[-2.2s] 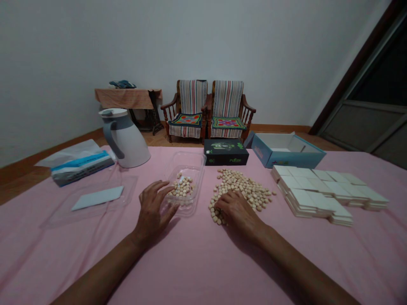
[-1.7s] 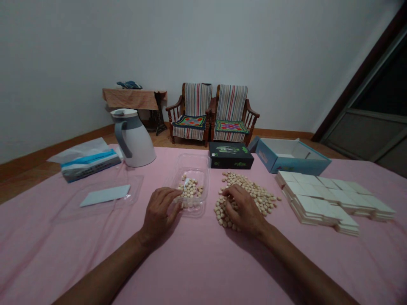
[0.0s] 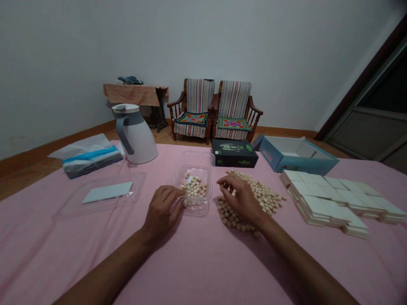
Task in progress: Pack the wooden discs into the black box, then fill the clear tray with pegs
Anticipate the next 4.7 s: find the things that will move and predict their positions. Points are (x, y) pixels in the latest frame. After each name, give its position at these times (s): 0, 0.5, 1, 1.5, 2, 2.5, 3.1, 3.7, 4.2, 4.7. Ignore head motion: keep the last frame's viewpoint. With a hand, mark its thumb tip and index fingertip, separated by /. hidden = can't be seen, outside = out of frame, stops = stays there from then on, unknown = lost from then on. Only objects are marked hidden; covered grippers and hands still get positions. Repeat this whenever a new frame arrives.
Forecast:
right hand: (223, 189)/(218, 187) (222, 188)/(214, 187) (221, 198)/(219, 200) (221, 195)/(219, 195) (214, 191)/(209, 186) (228, 195)/(221, 195) (225, 193)/(223, 195) (219, 189)/(212, 187) (220, 204)/(218, 205) (219, 205)/(218, 206)

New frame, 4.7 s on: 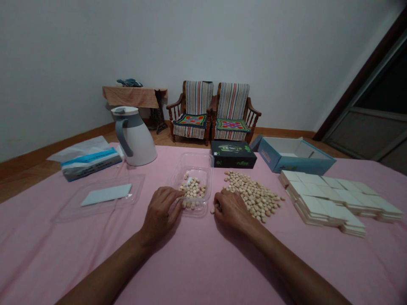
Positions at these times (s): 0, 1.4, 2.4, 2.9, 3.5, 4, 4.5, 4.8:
right hand: (218, 206)/(218, 207) (219, 208)/(216, 211) (222, 203)/(218, 204) (222, 205)/(220, 207) (215, 192)/(211, 189) (221, 206)/(218, 208) (221, 198)/(217, 196) (216, 190)/(212, 185)

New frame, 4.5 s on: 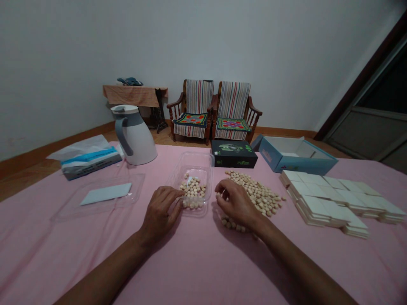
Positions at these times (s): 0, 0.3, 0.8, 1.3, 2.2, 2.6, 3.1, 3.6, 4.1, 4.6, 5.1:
right hand: (221, 198)/(217, 196) (217, 190)/(212, 185) (226, 191)/(222, 190) (226, 194)/(223, 197) (222, 187)/(213, 183) (232, 204)/(226, 206) (227, 197)/(222, 196) (220, 188)/(215, 184) (231, 198)/(228, 200) (227, 198)/(225, 198) (215, 193)/(210, 190)

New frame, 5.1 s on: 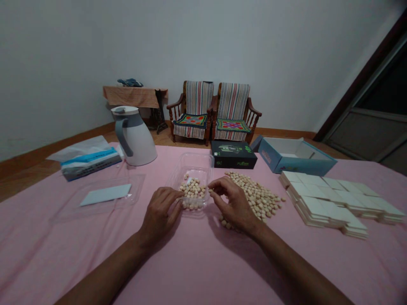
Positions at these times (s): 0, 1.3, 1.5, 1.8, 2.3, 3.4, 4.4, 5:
right hand: (215, 193)/(210, 191) (228, 201)/(223, 199) (231, 199)/(227, 198) (229, 198)/(226, 199) (225, 188)/(219, 186) (224, 200)/(222, 203) (216, 194)/(209, 190) (225, 215)/(222, 216)

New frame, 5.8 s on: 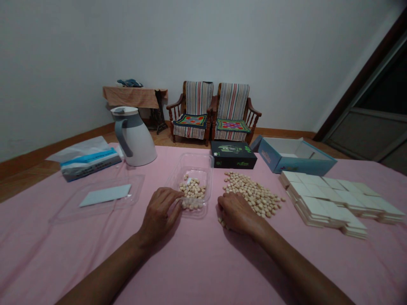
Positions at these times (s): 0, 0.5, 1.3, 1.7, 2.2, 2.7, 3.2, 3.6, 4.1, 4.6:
left hand: (180, 203)/(184, 199) (180, 202)/(183, 200) (180, 202)/(184, 199) (180, 202)/(184, 200) (180, 202)/(184, 199) (180, 202)/(184, 200) (175, 201)/(181, 201) (160, 196)/(172, 197) (185, 216)/(184, 210) (173, 193)/(177, 194)
right hand: (225, 211)/(223, 211) (224, 208)/(222, 209) (213, 195)/(208, 192) (213, 195)/(205, 191) (215, 196)/(204, 190) (215, 196)/(205, 191) (222, 190)/(216, 186) (233, 186)/(228, 182) (238, 186)/(236, 186) (238, 186)/(237, 187)

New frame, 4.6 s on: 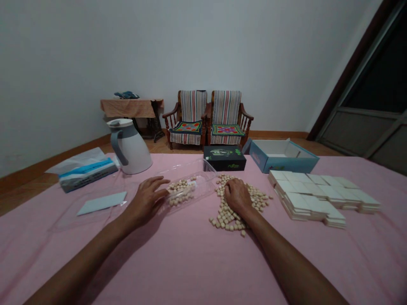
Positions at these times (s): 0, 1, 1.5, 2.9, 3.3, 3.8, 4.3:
clear plastic tray with pegs: (185, 187) (190, 184) (191, 181) stops
left hand: (166, 196)/(169, 198) (169, 192)/(172, 176) (174, 200)/(179, 187) (170, 195)/(173, 185) stops
right hand: (228, 187)/(227, 188) (238, 181)/(234, 179) (230, 174)/(225, 175) (217, 179)/(209, 177) (230, 176)/(226, 174) (226, 180)/(224, 179) (224, 170)/(221, 168)

